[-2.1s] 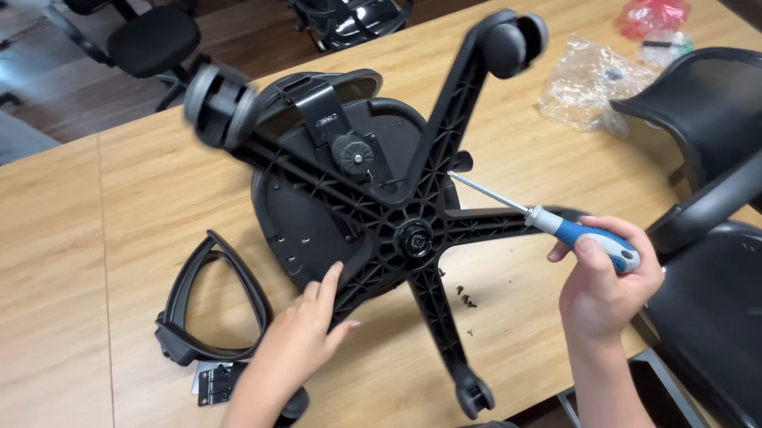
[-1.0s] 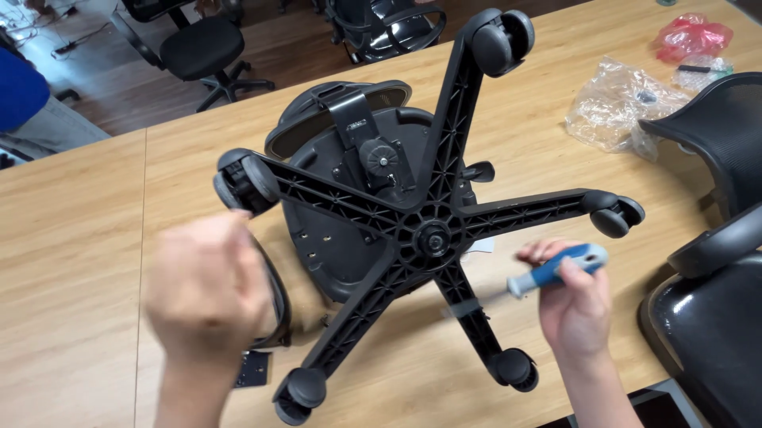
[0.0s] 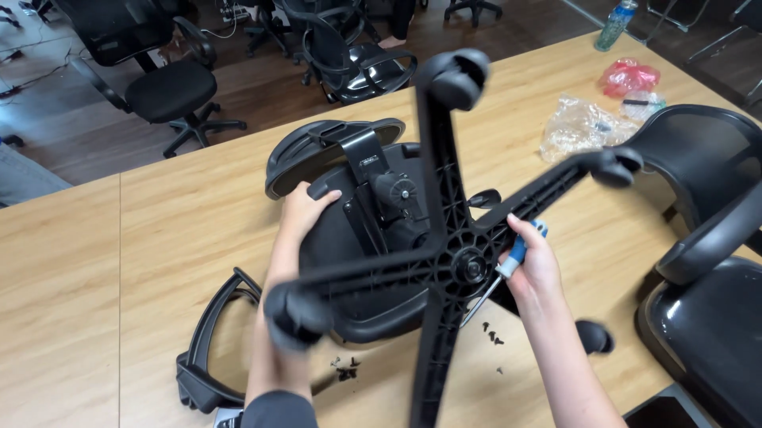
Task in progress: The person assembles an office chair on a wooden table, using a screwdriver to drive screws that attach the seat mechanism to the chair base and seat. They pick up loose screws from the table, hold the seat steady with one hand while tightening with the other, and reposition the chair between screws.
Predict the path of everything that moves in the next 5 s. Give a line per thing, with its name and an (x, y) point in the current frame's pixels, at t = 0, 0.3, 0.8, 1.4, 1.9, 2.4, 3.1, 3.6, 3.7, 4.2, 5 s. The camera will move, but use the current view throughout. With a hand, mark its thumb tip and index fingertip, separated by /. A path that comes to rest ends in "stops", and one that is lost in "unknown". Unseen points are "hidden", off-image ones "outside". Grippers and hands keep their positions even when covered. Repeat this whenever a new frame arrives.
black office chair with wheeled base: (399, 220) (390, 217) (366, 220) (339, 203) (350, 204) (361, 204) (365, 197) (368, 191) (367, 193) (366, 194) (370, 190)
blue and grey screwdriver: (508, 266) (483, 229) (439, 220) (359, 249) (416, 269) (446, 255) (484, 238) (493, 224) (501, 230) (538, 260) (601, 310)
left hand: (339, 196)/(319, 194) (335, 195)/(317, 194) (314, 201)/(294, 206) (303, 231)/(293, 230) (308, 240)/(299, 233) (321, 252)/(318, 245) (316, 256)/(315, 251) (360, 314)/(358, 305) (383, 339)/(382, 326) (459, 325)/(436, 303) (486, 325)/(469, 297)
right hand: (514, 217)/(510, 214) (457, 188)/(455, 186) (400, 211)/(401, 195) (340, 282)/(326, 244) (396, 296)/(373, 253) (435, 282)/(419, 253) (446, 267)/(433, 236) (461, 261)/(444, 229) (469, 254)/(452, 225) (470, 249)/(463, 216) (565, 318)/(555, 275)

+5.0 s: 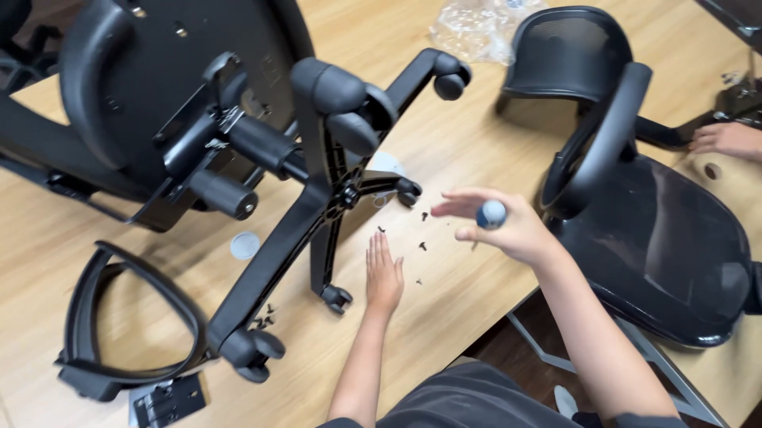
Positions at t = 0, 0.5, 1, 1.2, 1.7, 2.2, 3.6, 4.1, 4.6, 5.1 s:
black office chair with wheeled base: (229, 125) (229, 125) (229, 125) (229, 125) (229, 125) (229, 125) (248, 148) (240, 129) (251, 131) (255, 128)
blue and grey screwdriver: (487, 220) (549, 229) (533, 240) (520, 252) (435, 297) (298, 402) (235, 202) (249, 170) stops
bunch of small black screws: (412, 232) (428, 223) hidden hidden hidden (293, 309) stops
left hand: (401, 257)/(381, 233) (423, 214)/(422, 200) (433, 259)/(437, 254) (438, 276)/(439, 266) (347, 350)/(355, 329) (268, 349)/(263, 340) (155, 163)/(119, 127) (152, 153)/(105, 133) (174, 148)/(100, 119) (173, 147)/(103, 120)
right hand: (454, 236)/(443, 193) (516, 244)/(504, 211) (503, 257)/(488, 224) (493, 268)/(476, 236) (412, 319)/(398, 294) (274, 419)/(274, 400) (245, 223)/(251, 207) (267, 168)/(256, 166) stops

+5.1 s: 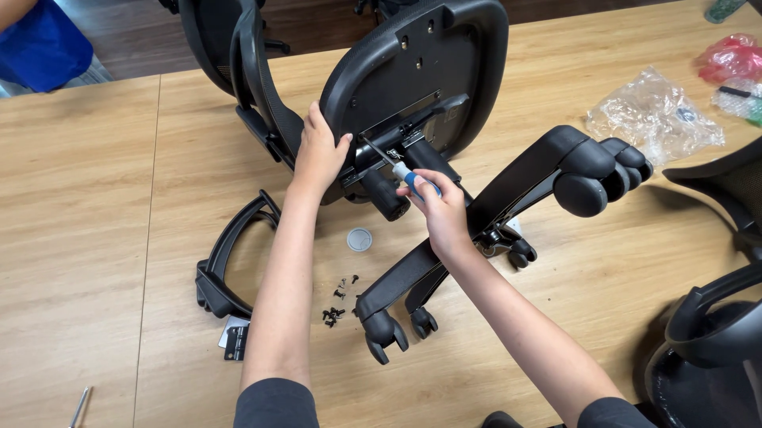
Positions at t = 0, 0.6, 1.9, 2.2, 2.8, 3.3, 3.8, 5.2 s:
left hand: (349, 136)/(313, 100) (350, 139)/(312, 99) (356, 150)/(322, 102) (356, 149)/(322, 101) (359, 148)/(321, 100) (358, 147)/(321, 99) (359, 148)/(321, 101) (399, 157)/(401, 166)
right hand: (419, 178)/(409, 172) (414, 177)/(405, 174) (410, 175)/(402, 194) (405, 174)/(404, 188) (413, 184)/(404, 189) (401, 177)/(397, 185) (402, 179)/(397, 186) (392, 193)/(417, 184)

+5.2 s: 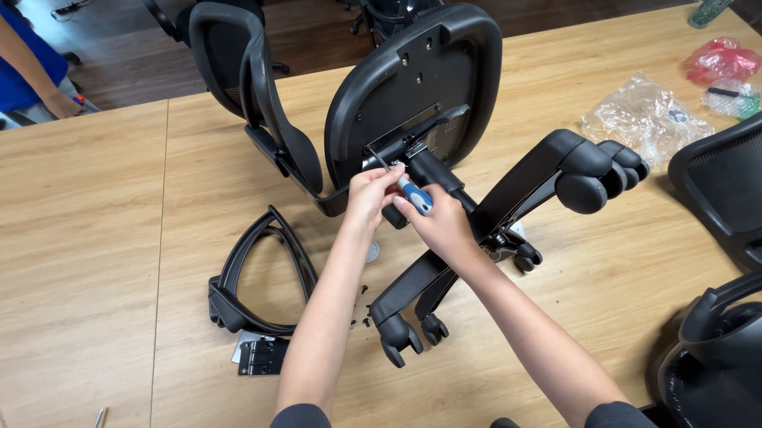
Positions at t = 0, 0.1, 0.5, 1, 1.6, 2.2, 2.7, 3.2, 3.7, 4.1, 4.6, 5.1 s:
left hand: (401, 165)/(403, 174) (397, 166)/(403, 169) (403, 172)/(405, 171) (404, 170)/(406, 173) (406, 168)/(404, 169) (399, 168)/(402, 165) (406, 164)/(401, 162) (405, 166)/(400, 161) (400, 169)/(394, 161) (403, 172)/(404, 172) stops
right hand: (397, 200)/(420, 190) (404, 194)/(409, 206) (406, 193)/(419, 192) (411, 191)/(417, 199) (402, 197)/(420, 182) (408, 192)/(412, 196) (407, 193)/(418, 187) (401, 195)/(419, 175) (410, 193)/(419, 191) (410, 192)/(416, 194) (411, 191)/(416, 194) (406, 198)/(416, 185)

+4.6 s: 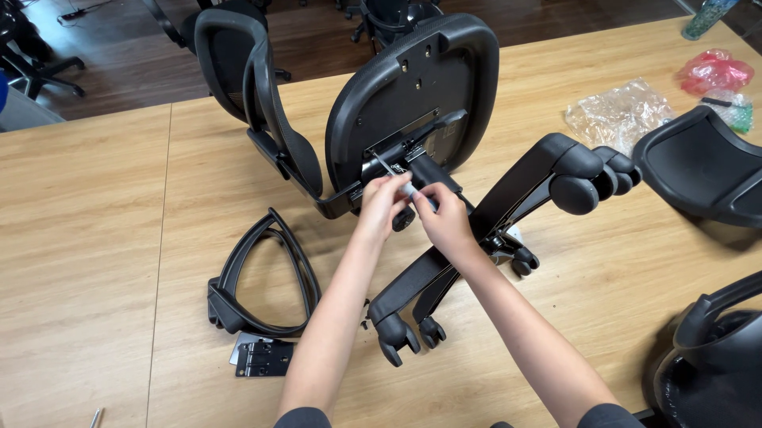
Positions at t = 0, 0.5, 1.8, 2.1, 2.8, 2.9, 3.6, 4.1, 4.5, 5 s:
black office chair with wheeled base: (412, 155) (412, 155) (412, 155) (412, 155) (412, 155) (412, 155) (412, 155) (424, 134) (447, 146) (496, 145)
blue and grey screwdriver: (407, 188) (409, 186) (424, 199) (423, 202) (386, 345) (396, 342) (604, 244) (548, 146) (516, 166) (499, 165)
single black screw: (373, 151) (374, 154) (368, 179) (354, 241) (339, 319) (344, 318) hidden hidden hidden hidden
left hand: (408, 176)/(409, 179) (409, 173)/(409, 179) (370, 177)/(373, 187) (355, 244)/(348, 247) (338, 319)/(333, 321) (336, 312)/(331, 316) (464, 131)/(455, 132) (488, 120)/(518, 142) (452, 185)/(497, 216) (498, 156)/(507, 178)
right hand: (413, 195)/(417, 199) (407, 202)/(418, 190) (426, 216)/(431, 208) (426, 220)/(430, 213) (397, 371)/(399, 350) (407, 366)/(408, 346) (623, 264)/(617, 249) (560, 157)/(553, 157) (526, 178)/(518, 181) (504, 173)/(501, 178)

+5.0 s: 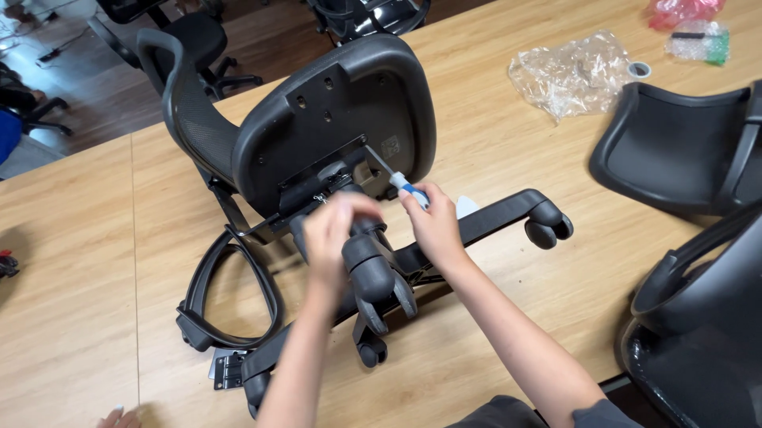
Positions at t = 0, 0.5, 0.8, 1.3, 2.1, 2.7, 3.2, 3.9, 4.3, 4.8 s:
left hand: (344, 200)/(372, 212) (311, 142)/(355, 158) (350, 152)/(358, 154) (390, 181)/(393, 177) (382, 160)/(389, 170) (375, 157)/(386, 166) (386, 174)/(397, 185) (393, 177)/(402, 178) (395, 173)/(401, 184) (395, 171)/(405, 179)
right hand: (402, 191)/(406, 193) (402, 184)/(405, 190) (402, 185)/(404, 190) (391, 199)/(401, 190) (389, 197)/(400, 208) (384, 210)/(397, 201) (389, 201)/(408, 189) (401, 197)/(414, 196) (390, 212)/(407, 190) (399, 200)/(412, 201)

